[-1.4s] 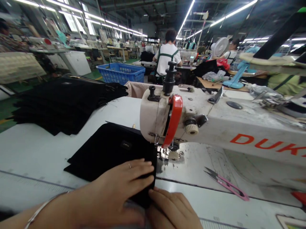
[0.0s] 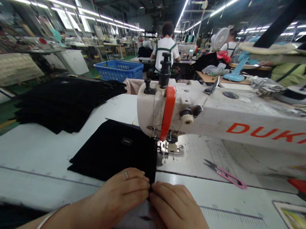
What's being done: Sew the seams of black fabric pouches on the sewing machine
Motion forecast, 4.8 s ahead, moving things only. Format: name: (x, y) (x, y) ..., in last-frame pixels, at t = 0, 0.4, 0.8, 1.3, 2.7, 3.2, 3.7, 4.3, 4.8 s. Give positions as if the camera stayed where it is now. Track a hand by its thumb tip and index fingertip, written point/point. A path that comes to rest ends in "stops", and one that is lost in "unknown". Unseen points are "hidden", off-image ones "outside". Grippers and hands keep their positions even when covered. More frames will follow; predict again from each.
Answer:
black fabric pouch: (120, 154) (122, 144) (125, 137) (123, 135) (104, 181) (119, 177) (122, 172) (115, 193) (116, 194)
left hand: (142, 198)/(153, 199) (144, 182)/(153, 183) (148, 166)/(155, 167) (146, 167)/(154, 169) (142, 156)/(154, 153) (142, 165)/(155, 164) (143, 196)/(156, 166) outside outside
right hand: (157, 202)/(150, 195) (156, 190)/(149, 184) (164, 172)/(160, 175) (161, 173)/(152, 168) (163, 163)/(156, 159) (161, 169)/(151, 165) (165, 179)/(157, 179) outside outside

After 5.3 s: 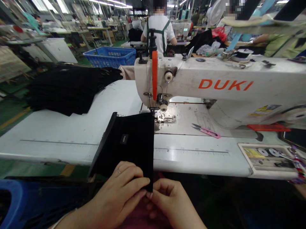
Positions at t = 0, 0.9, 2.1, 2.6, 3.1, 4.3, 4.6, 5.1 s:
black fabric pouch: (127, 148) (127, 146) hidden (133, 116) (134, 106) (121, 122) (117, 127) (126, 139)
left hand: (140, 185)/(150, 183) (139, 193)/(149, 190) unknown
right hand: (144, 192)/(148, 199) (154, 185)/(149, 185) unknown

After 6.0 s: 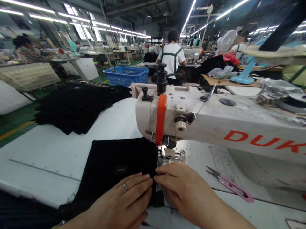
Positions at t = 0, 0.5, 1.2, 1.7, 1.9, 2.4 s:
black fabric pouch: (120, 169) (126, 142) (132, 128) (127, 135) (127, 133) (127, 131)
left hand: (148, 211)/(156, 193) (149, 174)/(156, 166) (146, 154)/(151, 154) (153, 157)/(155, 161) (155, 153)/(156, 158) (155, 149)/(157, 154)
right hand: (166, 184)/(153, 185) (169, 173)/(152, 163) (171, 158)/(172, 163) (163, 163)/(157, 162) (166, 160)/(158, 157) (168, 160)/(161, 164)

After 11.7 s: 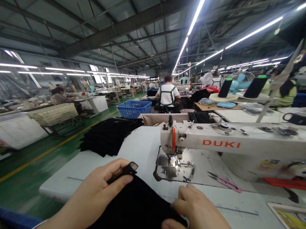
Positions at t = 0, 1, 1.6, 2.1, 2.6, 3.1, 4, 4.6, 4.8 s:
black fabric pouch: (136, 207) (142, 218) (143, 216) (142, 210) (141, 204) (140, 207) (112, 203) (131, 195) (140, 187)
left hand: (132, 173)/(134, 173) (142, 198)/(146, 192) (142, 197)/(145, 196) (137, 193)/(140, 197) (129, 193)/(135, 192) (130, 190)/(135, 190) (143, 182)/(143, 185) (157, 169)/(157, 170) (165, 158)/(164, 157)
right hand: (166, 227)/(176, 225) (159, 210)/(159, 208) (159, 211)/(159, 207) (160, 205)/(156, 199) (157, 206)/(155, 204) (156, 214)/(153, 213) unknown

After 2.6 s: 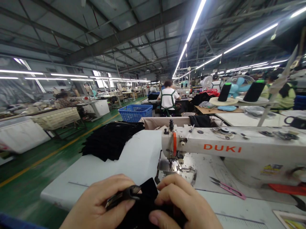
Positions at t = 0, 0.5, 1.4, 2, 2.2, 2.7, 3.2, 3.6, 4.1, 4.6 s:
black fabric pouch: (142, 211) (142, 214) (114, 210) (133, 202) (141, 193) (149, 185) (147, 180) (149, 178) (147, 174) (150, 175)
left hand: (131, 199)/(136, 198) (132, 196)/(136, 196) (144, 188)/(144, 191) (159, 174)/(159, 175) (166, 163)/(165, 162) (168, 166)/(170, 162) (163, 173)/(172, 171) (165, 172)/(173, 170) (165, 212)/(174, 176) (156, 179)/(163, 173)
right hand: (158, 213)/(157, 211) (157, 221)/(154, 220) unknown

